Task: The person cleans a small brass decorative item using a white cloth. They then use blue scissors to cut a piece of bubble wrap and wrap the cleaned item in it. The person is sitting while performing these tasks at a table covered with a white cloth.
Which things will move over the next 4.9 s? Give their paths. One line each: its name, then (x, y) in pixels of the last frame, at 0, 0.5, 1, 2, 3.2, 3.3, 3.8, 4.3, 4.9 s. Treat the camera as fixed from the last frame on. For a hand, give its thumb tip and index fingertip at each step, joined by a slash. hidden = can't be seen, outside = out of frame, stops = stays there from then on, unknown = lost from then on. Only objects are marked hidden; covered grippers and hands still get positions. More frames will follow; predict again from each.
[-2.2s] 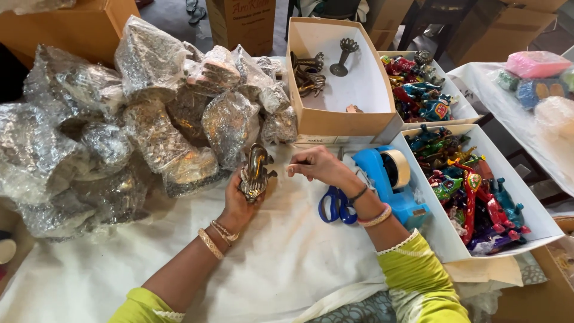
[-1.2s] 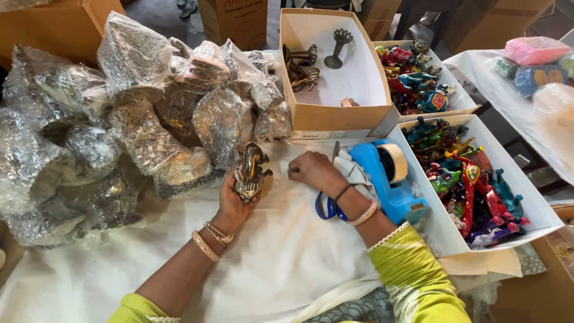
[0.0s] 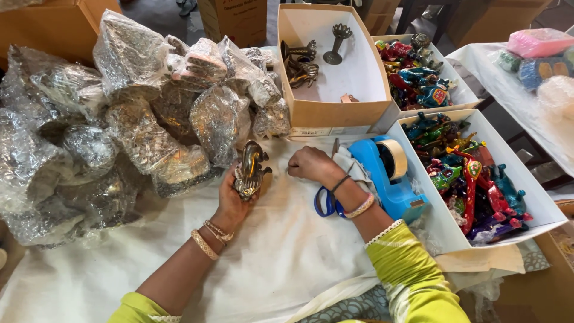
brass lion figurine: (251, 170) (251, 170) (250, 169) (252, 170) (248, 171) (249, 170) (248, 171) (248, 172) (259, 181)
left hand: (234, 163)/(250, 166) (234, 166)/(249, 162) (234, 165)/(251, 166) (236, 167)/(249, 165) (233, 167)/(249, 165) (232, 168)/(250, 167) (232, 167)/(251, 169) (233, 167)/(253, 170) (244, 169)/(269, 176)
right hand: (292, 171)/(300, 172) (297, 173)/(305, 174) (303, 176)/(306, 174) (309, 176)/(316, 178) (277, 155)/(277, 164) (277, 153)/(274, 160) (282, 153)/(278, 154) (284, 147)/(285, 155) (266, 166)/(257, 152)

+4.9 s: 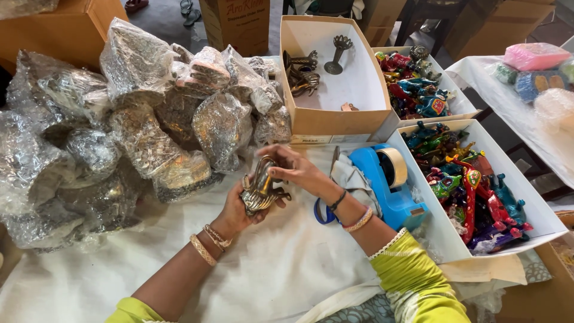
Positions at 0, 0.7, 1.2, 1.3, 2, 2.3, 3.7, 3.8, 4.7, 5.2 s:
brass lion figurine: (261, 186) (265, 176) (269, 182) (270, 182) (263, 203) (270, 196) (257, 190) (258, 189) (258, 173) (263, 179)
white cleaning cloth: (352, 179) (366, 192) (372, 198) (358, 173) (287, 179) (298, 178) (275, 180) (283, 179) (306, 184) (321, 164)
left hand: (246, 174)/(270, 182) (266, 181)/(265, 176) (259, 175)/(267, 177) (258, 175)/(266, 176) (233, 169)/(262, 163) (246, 173)/(270, 175) (237, 169)/(263, 171) (235, 168)/(261, 170) (262, 184)/(246, 160) (279, 192)/(264, 172)
right hand: (268, 171)/(259, 157) (289, 162)/(295, 149) (350, 154)/(344, 150) (366, 140)/(355, 126) (256, 180)/(256, 163) (274, 160)/(282, 173) (266, 173)/(272, 157) (272, 162)/(275, 155) (296, 144)/(270, 149) (290, 161)/(302, 163)

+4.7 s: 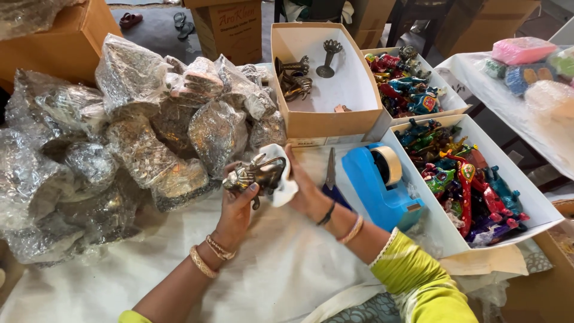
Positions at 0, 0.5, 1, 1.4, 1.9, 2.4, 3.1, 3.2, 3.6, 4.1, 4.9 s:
brass lion figurine: (254, 176) (261, 181) (264, 181) (265, 182) (267, 184) (267, 184) (263, 180) stops
white cleaning cloth: (282, 175) (309, 157) (314, 180) (285, 170) (293, 176) (299, 201) (291, 265) stops
left hand: (256, 186)/(240, 163) (274, 193)/(259, 174) (275, 192)/(263, 169) (273, 191)/(260, 168) (271, 197)/(263, 172) (272, 202)/(260, 166) outside outside outside outside outside
right hand: (289, 145)/(264, 152) (284, 163)/(296, 164) (324, 173)/(319, 169) (293, 166)/(305, 169) (295, 165)/(306, 167) (294, 173)/(302, 171) (289, 161)/(304, 155) (288, 161)/(304, 155) (290, 155)/(311, 150) (293, 154)/(307, 136) (297, 157)/(301, 134)

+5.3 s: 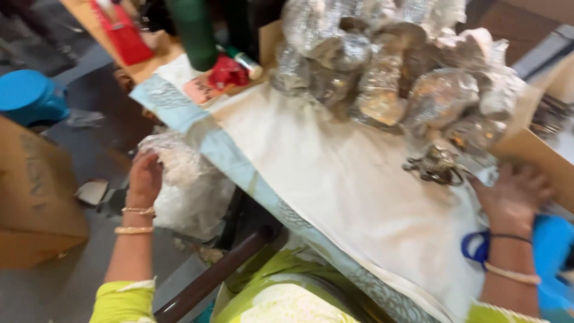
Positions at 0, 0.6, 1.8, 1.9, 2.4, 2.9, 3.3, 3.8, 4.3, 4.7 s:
larger bubble wrap sheet: hidden (190, 205) (238, 214) (246, 205) (290, 204) (388, 168) (404, 187) (413, 194) (405, 201) (475, 194)
small bubble wrap scrap: hidden hidden hidden hidden hidden hidden (360, 206) (310, 185) (327, 200) (259, 193)
left hand: (154, 155)/(150, 156) (189, 179)/(197, 163) (207, 216)/(230, 195) (214, 221)/(237, 186) (262, 193)/(269, 174) (382, 192)/(397, 144) (374, 195)/(388, 157) (314, 168)/(311, 162) (351, 193)/(348, 188) (257, 186)/(254, 182)
right hand: (472, 180)/(508, 174) (438, 167)/(452, 162) (273, 217)/(270, 209) (282, 206)/(281, 198) (345, 215)/(350, 218) (394, 192)/(394, 165) (440, 170)/(438, 172) (467, 169)/(455, 174) (435, 186)/(439, 179) (490, 176)/(494, 172)

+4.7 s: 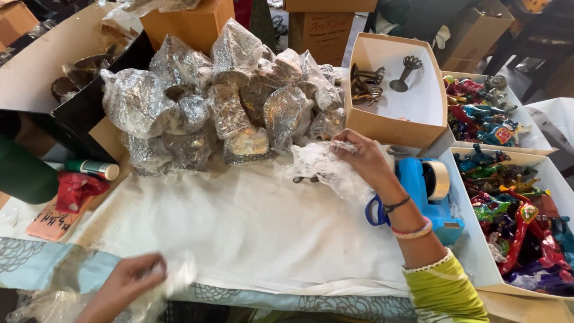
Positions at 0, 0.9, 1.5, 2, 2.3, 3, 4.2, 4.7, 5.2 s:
larger bubble wrap sheet: (334, 169) (330, 178) (348, 190) (349, 149) (346, 142) (327, 122) (331, 158) (343, 155) (345, 177)
right hand: (334, 150)/(335, 145) (331, 156)/(326, 148) (341, 172)/(339, 154) (387, 126)/(386, 125) (397, 110)/(395, 111) (382, 117)/(376, 119) (346, 143)/(354, 142) (357, 135)/(365, 137) (347, 145)/(347, 131)

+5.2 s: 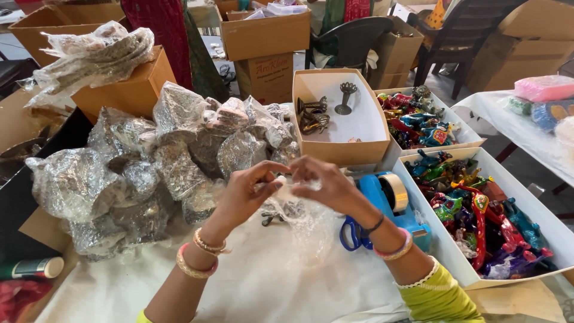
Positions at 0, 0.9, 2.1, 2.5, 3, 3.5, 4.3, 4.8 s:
blue-handled scissors: (354, 231) (354, 231) (354, 231) (354, 231) (354, 231) (340, 231) (337, 274) (293, 296)
larger bubble wrap sheet: (300, 215) (293, 195) (303, 224) (312, 212) (303, 228) (298, 251) (293, 249) (296, 246)
left hand: (282, 185)/(285, 169) (242, 157)/(247, 151) (286, 199)/(291, 178) (280, 207)/(286, 198) (275, 218)/(279, 208) (269, 240)/(269, 236) (262, 271)/(270, 222) (267, 279)/(270, 221)
right hand: (294, 184)/(293, 170) (307, 173)/(319, 177) (302, 188)/(296, 172) (329, 173)/(330, 159) (351, 228)/(359, 224) (347, 239)/(349, 218) (371, 311)/(367, 257) outside/(320, 298)

